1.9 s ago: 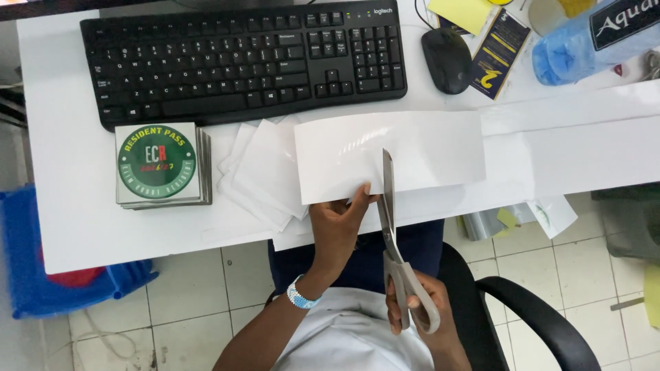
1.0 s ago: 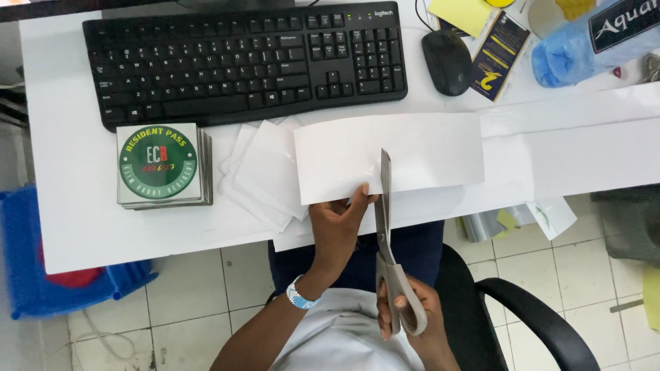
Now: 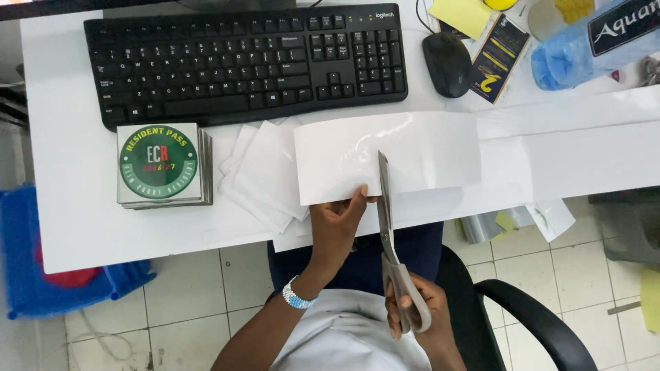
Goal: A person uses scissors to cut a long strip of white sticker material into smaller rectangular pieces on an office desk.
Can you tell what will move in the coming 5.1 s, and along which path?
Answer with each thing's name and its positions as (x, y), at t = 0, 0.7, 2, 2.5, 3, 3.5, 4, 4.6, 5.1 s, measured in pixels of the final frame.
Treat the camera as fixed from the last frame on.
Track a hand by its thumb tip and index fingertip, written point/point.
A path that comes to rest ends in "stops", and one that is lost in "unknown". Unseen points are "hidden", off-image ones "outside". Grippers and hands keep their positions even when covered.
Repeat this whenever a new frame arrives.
grey-handled scissors: (389, 247) (378, 256) (380, 241) (378, 242) (379, 242) (379, 242) (380, 240) (380, 228) (409, 241)
short white sticker strip: (389, 156) (376, 163) (383, 172) (383, 173) (384, 173) (384, 173) (383, 173) (383, 173) (411, 155)
left hand: (366, 189)/(369, 187) (365, 193)/(380, 206) (366, 199)/(387, 199) (366, 200)/(385, 196) (365, 201)/(387, 201) (365, 202)/(388, 200) (365, 199)/(387, 198) (368, 199)/(389, 199) (366, 202)/(366, 167)
right hand: (393, 296)/(389, 295) (395, 306)/(380, 308) (385, 283)/(374, 288) (383, 285)/(372, 286) (381, 283)/(376, 288) (381, 286)/(378, 288) (382, 284)/(378, 285) (386, 269)/(380, 275) (424, 302)/(411, 298)

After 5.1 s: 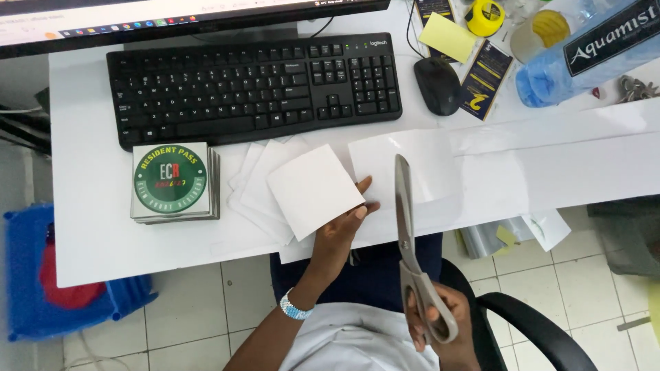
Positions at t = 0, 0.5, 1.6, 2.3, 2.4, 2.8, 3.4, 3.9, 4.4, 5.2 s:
grey-handled scissors: (407, 250) (457, 287) (424, 256) (422, 252) (423, 252) (423, 250) (419, 251) (402, 256) (393, 259) (394, 260)
short white sticker strip: (405, 167) (392, 165) (388, 164) (388, 165) (389, 165) (389, 164) (387, 165) (376, 163) (355, 177) (355, 179)
white sticker square: (315, 191) (306, 186) stops
left hand: (365, 211)/(364, 180) (362, 198)/(349, 166) (356, 199)/(359, 179) (356, 201)/(359, 180) (357, 200)/(359, 180) (356, 201)/(359, 180) (353, 201)/(349, 196) (348, 208)/(330, 179) (367, 200)/(367, 203) (375, 204)/(372, 229)
right hand: (424, 308)/(411, 306) (486, 333)/(455, 334) (442, 301)/(419, 303) (438, 295)/(418, 298) (438, 296)/(417, 298) (442, 294)/(418, 298) (434, 298)/(415, 300) (426, 303)/(404, 305) (417, 306)/(397, 309) (413, 307)/(396, 311)

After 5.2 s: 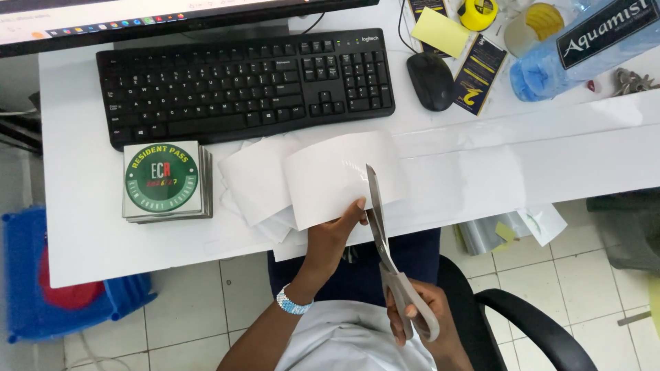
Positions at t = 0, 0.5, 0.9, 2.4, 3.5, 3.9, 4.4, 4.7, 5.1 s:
grey-handled scissors: (386, 257) (385, 256) (385, 257) (380, 259) (385, 254) (381, 245) (380, 235) (380, 236) (378, 240)
short white sticker strip: (345, 176) (346, 175) (346, 176) (345, 175) (361, 176) stops
left hand: (365, 201)/(363, 225) (365, 199)/(363, 225) (364, 201)/(361, 226) (359, 201)/(365, 207) (368, 204)/(370, 197) (367, 204)/(359, 227) (366, 205)/(381, 207) stops
right hand: (404, 304)/(389, 308) (398, 303)/(390, 306) (393, 302)/(390, 305) (396, 307)/(386, 307) (393, 299)/(384, 305) (394, 288)/(379, 293) (393, 274)/(376, 284) (388, 277)/(376, 286) (385, 283)/(375, 287)

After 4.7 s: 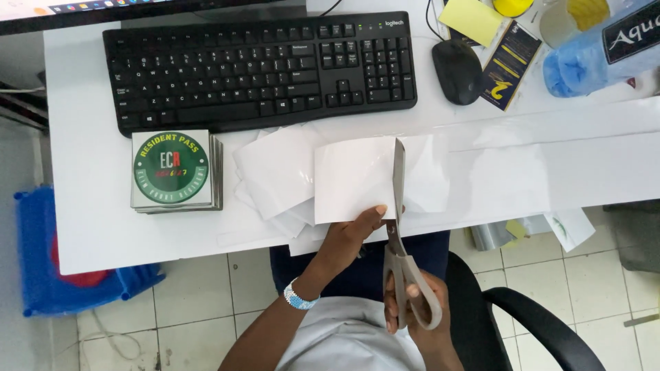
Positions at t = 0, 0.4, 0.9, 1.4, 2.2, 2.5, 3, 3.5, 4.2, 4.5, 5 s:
grey-handled scissors: (395, 239) (393, 242) (395, 242) (396, 243) (400, 234) (399, 231) (436, 223) (440, 223) (479, 225) (479, 229) (468, 165)
short white sticker strip: (381, 177) (377, 180) (380, 180) (380, 180) (379, 182) (379, 181) (397, 163) (413, 188) (420, 201) (411, 261) hidden
white sticker square: hidden hidden hidden hidden hidden hidden (336, 179) (332, 175) (316, 169) stops
left hand: (384, 208)/(398, 211) (381, 210)/(400, 209) (380, 210)/(396, 210) (382, 211)/(393, 215) (385, 215)/(390, 208) (384, 213)/(390, 211) (362, 206)/(379, 171) (389, 209)/(398, 191) (389, 213)/(398, 180) (388, 217)/(411, 218) (393, 213)/(388, 176)
right hand: (402, 283)/(389, 289) (398, 287)/(387, 290) (408, 288)/(392, 294) (406, 287)/(393, 294) (410, 278)/(397, 284) (406, 274)/(400, 280) (430, 274)/(419, 277) (440, 273)/(424, 275) (474, 282)/(454, 280) (478, 288)/(457, 285) (438, 202)/(445, 198)

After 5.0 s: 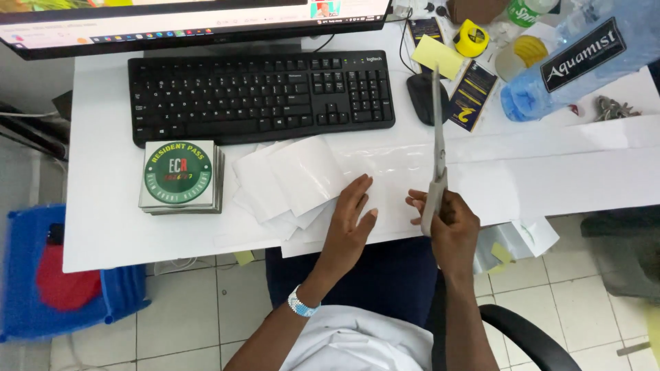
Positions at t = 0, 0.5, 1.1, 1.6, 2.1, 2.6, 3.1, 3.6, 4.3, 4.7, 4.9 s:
grey-handled scissors: (439, 168) (409, 148) (410, 154) (408, 152) (408, 152) (408, 153) (407, 154) (409, 153) (414, 162) (420, 217) (373, 200)
white sticker square: (308, 174) (296, 177) (269, 186) (260, 197) (242, 197) (230, 199) (223, 197) (216, 207) stops
pile of white sticker pieces: (282, 190) (280, 187) (267, 191) (260, 200) (242, 200) (230, 202) (224, 200) (217, 209) stops
long white sticker strip: (531, 159) (531, 159) (531, 159) (531, 159) (531, 159) (531, 159) (531, 159) (531, 159) (514, 167) (510, 169) (491, 171)
stack of green resident pass stickers: (178, 174) (178, 174) (178, 174) (178, 174) (168, 175) (155, 177) (146, 175) stops
left hand: (377, 209)/(372, 179) (343, 198)/(351, 172) (329, 201)/(326, 176) (321, 213)/(326, 187) (304, 222)/(312, 199) (289, 229)/(295, 209) (286, 227)/(288, 211) (345, 211)/(349, 168) (349, 188)/(347, 177) (334, 185)/(328, 172) (303, 177)/(299, 164)
right hand: (415, 201)/(422, 197) (396, 188)/(402, 180) (403, 194)/(402, 181) (401, 194)/(402, 182) (401, 194)/(402, 181) (405, 196)/(401, 180) (402, 194)/(402, 182) (403, 194)/(403, 182) (402, 201)/(406, 190) (418, 233)/(421, 222) (398, 233)/(400, 216)

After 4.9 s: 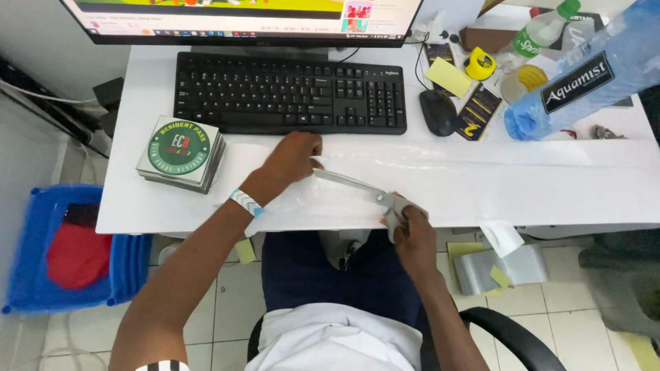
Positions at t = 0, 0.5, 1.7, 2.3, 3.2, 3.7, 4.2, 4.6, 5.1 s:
grey-handled scissors: (379, 197) (391, 169) (366, 231) (344, 286) (304, 226) stops
long white sticker strip: (490, 175) (495, 176) (456, 177) (449, 172) (432, 174) (429, 173) stops
left hand: (318, 168)/(316, 156) (332, 148)/(331, 141) (305, 183)/(308, 159) (305, 184)/(292, 156) (299, 189)/(299, 176) (298, 189)/(297, 174) (298, 188)/(296, 177) (297, 188)/(291, 175) (297, 187)/(290, 180)
right hand: (401, 228)/(404, 214) (393, 202)/(389, 195) (352, 270)/(350, 262) (355, 321)/(349, 333) (306, 266)/(296, 274) (304, 264)/(293, 272) (305, 263)/(293, 271) (297, 268)/(291, 274) (294, 266)/(289, 274)

